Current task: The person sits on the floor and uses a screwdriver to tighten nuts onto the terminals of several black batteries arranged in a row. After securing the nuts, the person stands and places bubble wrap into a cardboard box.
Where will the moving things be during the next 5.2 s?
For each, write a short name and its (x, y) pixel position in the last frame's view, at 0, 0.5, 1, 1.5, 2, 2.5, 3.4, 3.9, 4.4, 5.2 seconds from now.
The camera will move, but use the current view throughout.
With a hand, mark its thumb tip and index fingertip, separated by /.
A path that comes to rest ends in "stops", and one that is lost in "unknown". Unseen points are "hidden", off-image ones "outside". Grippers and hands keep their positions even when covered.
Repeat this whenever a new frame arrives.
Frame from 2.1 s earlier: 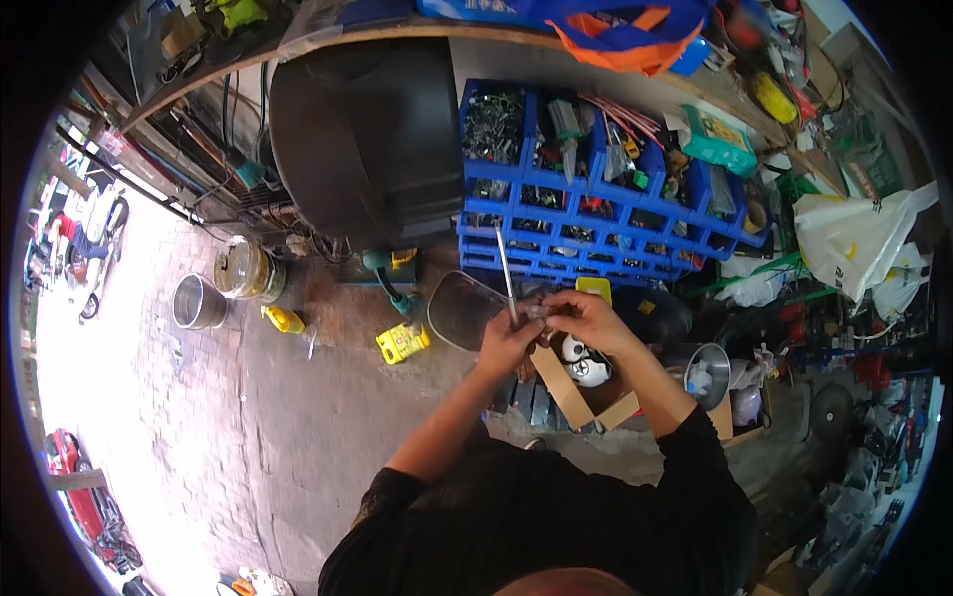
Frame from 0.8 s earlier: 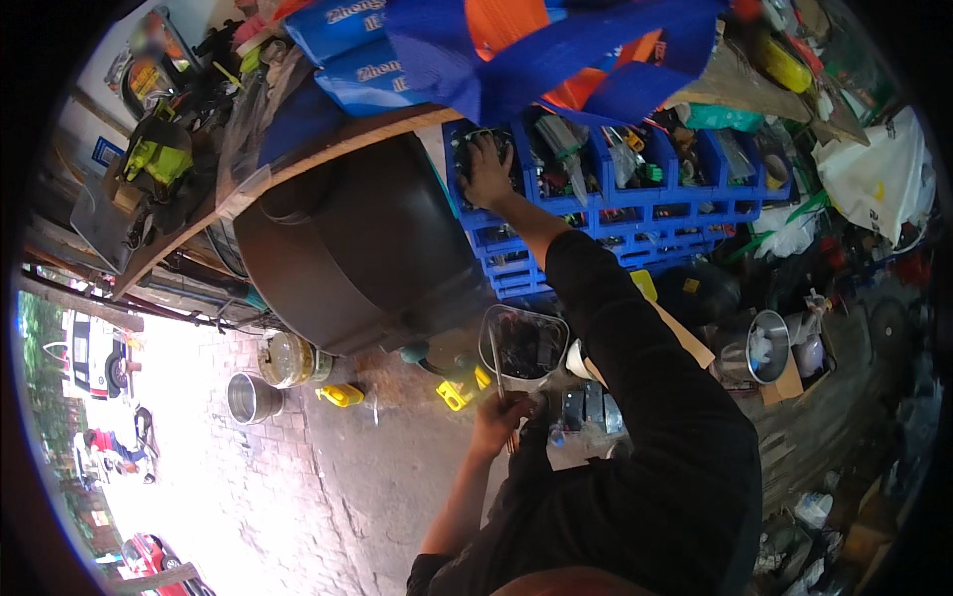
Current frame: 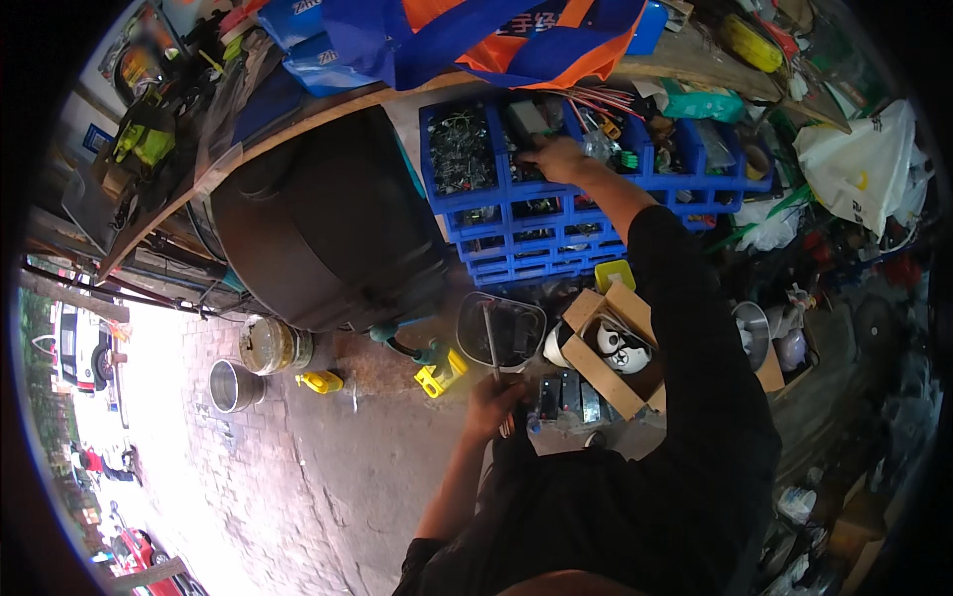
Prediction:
long screwdriver with amber handle: (496, 368) (507, 354) (557, 409) (628, 498) (664, 515) (736, 509) (673, 511) (627, 468) (591, 429) (599, 432)
small red plastic screw bag: hidden (557, 135) (623, 316) (639, 504) (666, 529) (733, 522) (677, 524) (641, 474) (599, 441) (607, 440)
small clear hardware bag: hidden hidden (602, 456) (632, 533) hidden hidden hidden hidden hidden hidden
left hand: (521, 386)/(525, 383) (532, 370)/(535, 369) (584, 419)/(580, 399) (642, 513)/(637, 510) (668, 533)/(668, 526) (732, 529)/(731, 521) (681, 527)/(676, 524) (641, 473)/(641, 469) (602, 440)/(601, 438) (611, 437)/(609, 435)
right hand: (544, 165)/(523, 158) (555, 132)/(558, 128) (635, 313)/(618, 300) (644, 510)/(643, 502) (672, 532)/(668, 525) (741, 523)/(740, 518) (687, 527)/(682, 521) (651, 475)/(649, 472) (631, 406)/(653, 388) (638, 355)/(646, 345)

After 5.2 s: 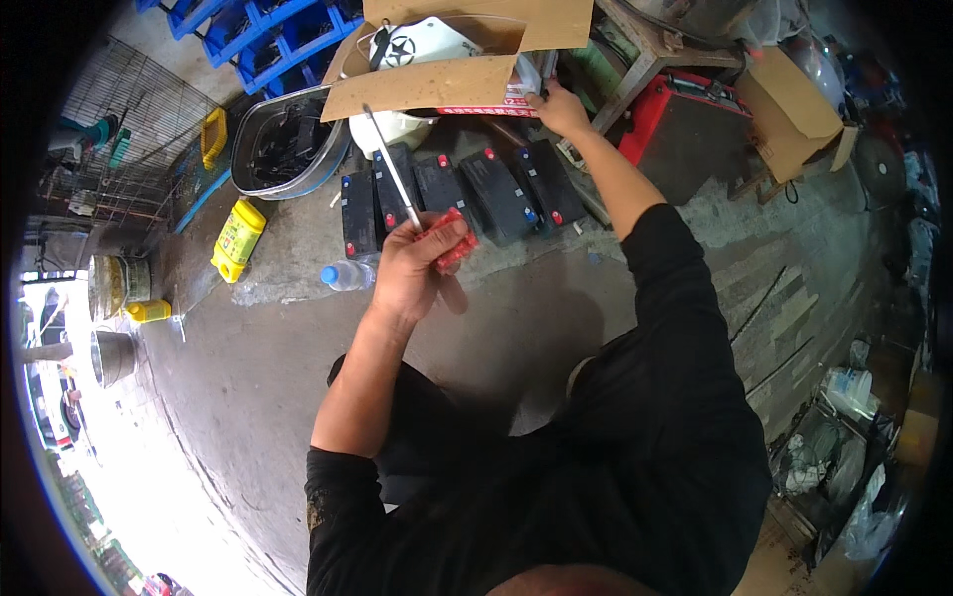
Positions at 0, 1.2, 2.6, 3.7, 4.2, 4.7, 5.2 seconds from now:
long screwdriver with amber handle: (412, 213) (324, 218) (317, 243) (277, 257) (281, 263) (278, 270) (410, 195)
small red plastic screw bag: (453, 238) (368, 216) (377, 238) (322, 238) (317, 252) (312, 258) (448, 193)
black battery: (359, 212) (359, 212) (359, 212) (356, 215) (390, 230) (390, 223) (381, 210)
black battery: (395, 186) (395, 186) (385, 190) hidden (418, 203) stops
left hand: (457, 223)/(455, 224) (359, 196)/(362, 199) (367, 219)/(371, 217) (307, 226)/(317, 218) (297, 239)/(306, 233) (297, 241)/(301, 240) (445, 182)/(451, 185)
right hand: (527, 95)/(542, 84) (452, 169)/(475, 153) (379, 162)/(387, 149) (380, 200)/(365, 187) (356, 215)/(360, 204) (358, 198)/(362, 189) (468, 183)/(459, 185)

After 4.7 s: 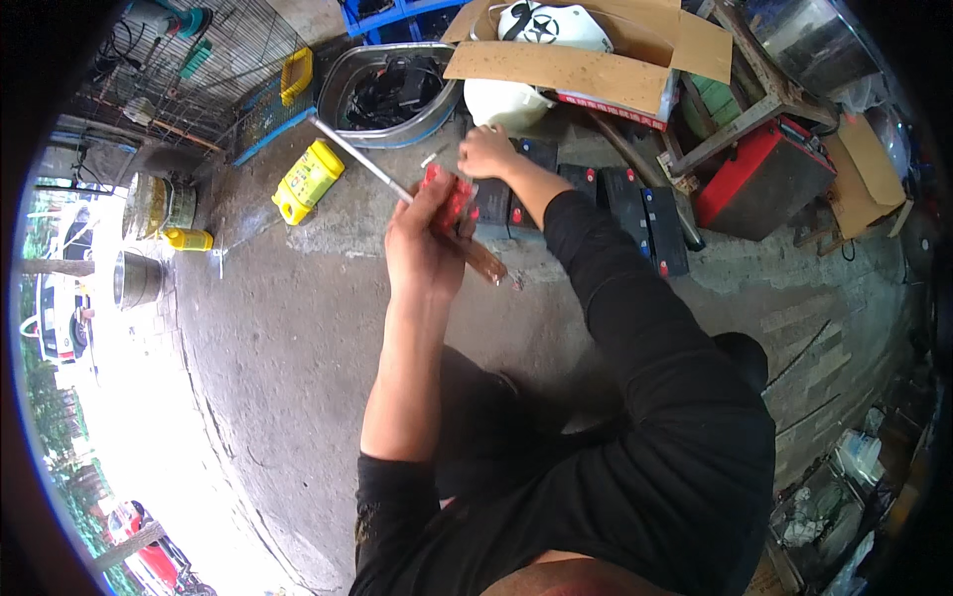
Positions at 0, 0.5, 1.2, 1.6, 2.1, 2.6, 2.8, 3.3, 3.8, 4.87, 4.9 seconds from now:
long screwdriver with amber handle: (408, 200) (579, 161) (642, 226) (621, 227) (634, 200) (619, 210) (623, 259) (590, 299) stops
small red plastic screw bag: (448, 198) (583, 172) (611, 255) (604, 247) (641, 204) (656, 199) (655, 209) (636, 224) (636, 191) (625, 192) (624, 191)
small clear hardware bag: hidden hidden hidden hidden (663, 224) (655, 229) (643, 238) (615, 262) (585, 285) hidden hidden
left hand: (436, 175)/(438, 176) (603, 160)/(603, 165) (663, 263)/(656, 235) (640, 244)/(642, 245) (639, 190)/(662, 202) (632, 234)/(639, 212) (628, 290)/(628, 280) (614, 274)/(609, 244) (655, 191)/(650, 187) (640, 173)/(641, 172) (638, 173)/(639, 172)
right hand: (461, 160)/(464, 153) (627, 167)/(609, 168) (661, 237)/(648, 239) (660, 251)/(652, 243) (676, 199)/(670, 203) (684, 196)/(680, 199) (678, 207)/(678, 209) (671, 220)/(669, 221) (667, 189)/(661, 188) (653, 171)/(651, 179) (652, 171)/(651, 179)

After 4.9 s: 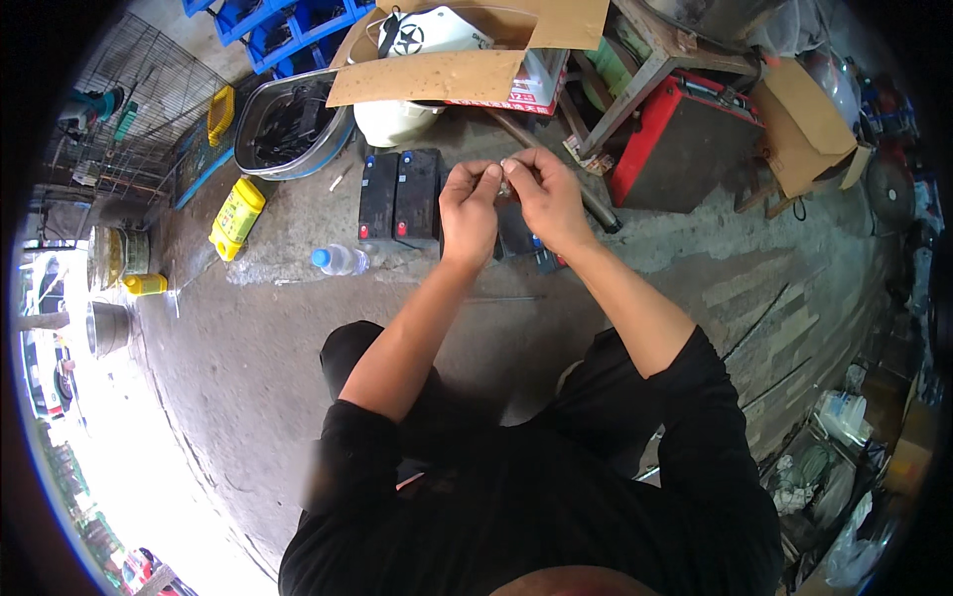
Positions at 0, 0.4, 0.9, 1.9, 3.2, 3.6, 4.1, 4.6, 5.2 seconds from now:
small red plastic screw bag: (505, 186) (453, 181) (469, 175) (502, 165) (315, 286) stops
red plastic scrap: hidden (540, 167) (439, 235) (280, 370) stops
handful of silver screws: hidden hidden hidden (489, 189) (485, 194) (474, 191) (465, 211) (490, 234) (503, 251)
silver terminal screw: hidden hidden hidden hidden (561, 186) (553, 182) (541, 178) stops
left hand: (494, 168)/(496, 167) (438, 153)/(438, 154) (445, 143)/(462, 147) (468, 151)/(496, 148) (478, 169)/(496, 167) (465, 166)/(487, 163) (457, 181)/(480, 179) (475, 210)/(495, 203) (494, 227)/(512, 223)
right hand: (506, 164)/(510, 171) (545, 149)/(540, 146) (495, 227)/(498, 218) (521, 167)/(521, 160) (558, 184)/(554, 184) (552, 181)/(549, 177) (544, 179)/(543, 174) (540, 180)/(538, 175) (531, 178)/(546, 174)

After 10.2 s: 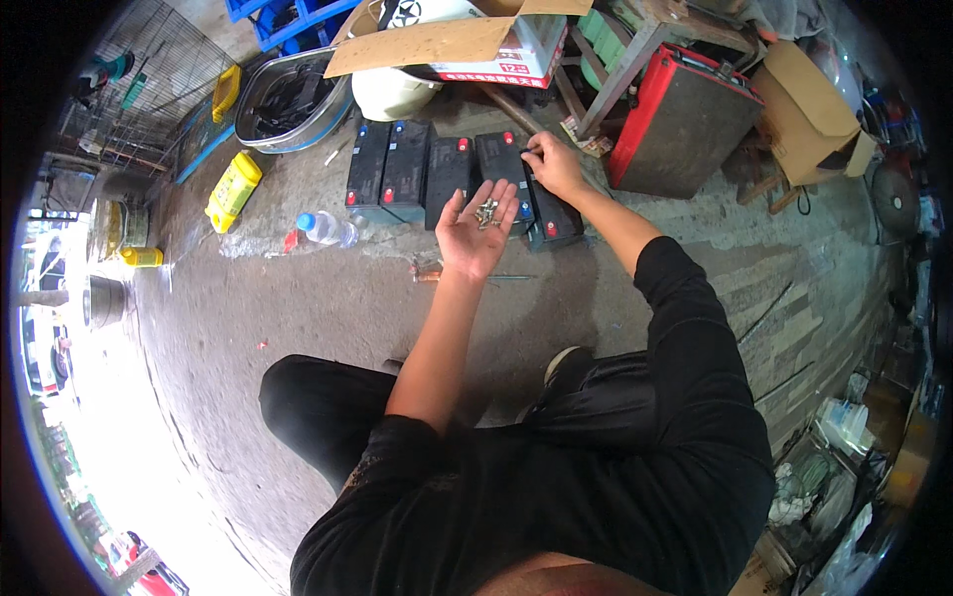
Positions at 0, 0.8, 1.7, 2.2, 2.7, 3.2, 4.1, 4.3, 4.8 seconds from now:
silver terminal screw: hidden (508, 203) (551, 224) stops
right hand: (523, 154)/(531, 141) (512, 206)/(510, 194) (554, 227)/(553, 220) stops

